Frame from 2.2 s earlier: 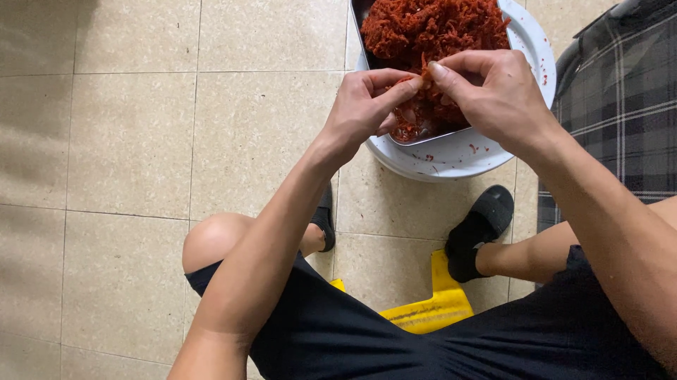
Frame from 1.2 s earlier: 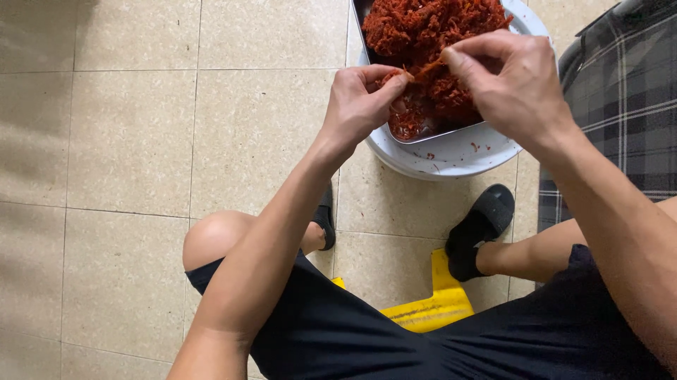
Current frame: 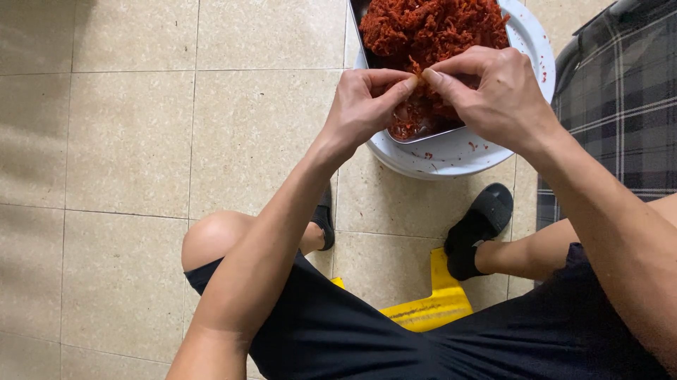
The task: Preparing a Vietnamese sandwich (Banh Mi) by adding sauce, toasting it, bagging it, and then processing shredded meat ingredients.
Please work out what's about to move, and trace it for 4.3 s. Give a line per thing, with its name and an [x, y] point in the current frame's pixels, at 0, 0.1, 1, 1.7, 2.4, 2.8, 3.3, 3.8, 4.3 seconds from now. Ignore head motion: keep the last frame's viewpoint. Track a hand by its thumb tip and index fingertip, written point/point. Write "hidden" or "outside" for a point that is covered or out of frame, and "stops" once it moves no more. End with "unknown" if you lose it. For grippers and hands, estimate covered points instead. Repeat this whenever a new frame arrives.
clump of red shredded meat: [408, 85] [408, 88] [391, 95] [396, 103] [406, 94] [391, 81] [404, 94] [388, 86] [425, 82]
left hand: [414, 82]/[419, 81] [416, 81]/[420, 82] [398, 91]/[402, 91] [397, 65]/[413, 101] [411, 60]/[408, 98] [390, 48]/[403, 85] [405, 55]/[411, 101] [390, 55]/[404, 80] [422, 73]/[434, 72]
right hand: [432, 78]/[433, 68] [430, 80]/[429, 71] [445, 66]/[448, 61] [428, 88]/[426, 80] [430, 67]/[436, 67] [435, 81]/[434, 76] [427, 69]/[430, 72] [450, 48]/[450, 59] [441, 57]/[448, 61]

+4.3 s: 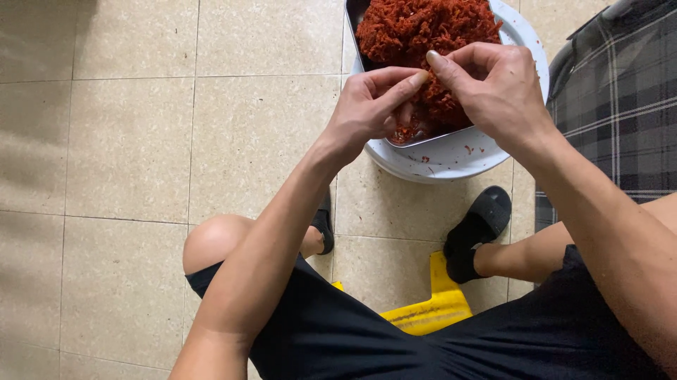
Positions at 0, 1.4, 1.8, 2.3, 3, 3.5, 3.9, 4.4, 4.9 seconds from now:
clump of red shredded meat: [419, 88] [412, 81] [398, 77] [403, 82] [404, 81] [404, 79] [404, 85] [393, 89] [383, 91]
left hand: [416, 79]/[428, 78] [412, 77]/[419, 72] [401, 69]/[410, 63] [412, 80]/[418, 76] [410, 76]/[415, 74] [407, 75]/[414, 74] [411, 82]/[418, 81] [400, 82]/[406, 85] [390, 66]/[408, 82]
right hand: [434, 62]/[441, 66] [435, 65]/[431, 65] [452, 47]/[446, 50] [429, 72]/[428, 71] [432, 66]/[426, 65] [443, 62]/[440, 54] [429, 71]/[419, 73] [429, 78]/[425, 77] [410, 112]/[411, 98]

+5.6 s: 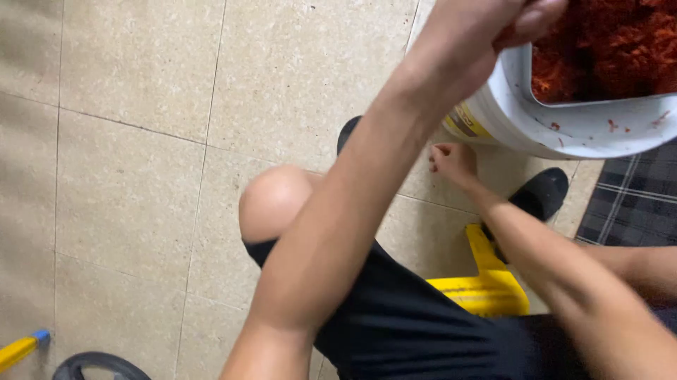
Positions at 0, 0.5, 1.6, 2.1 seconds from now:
clump of red shredded meat: [508, 34] outside [455, 22] outside
left hand: outside/[522, 24] outside outside/[461, 21] outside
right hand: [433, 150]/[431, 152] [431, 140]/[433, 143] [413, 197]/[413, 202] [407, 175]/[406, 173]

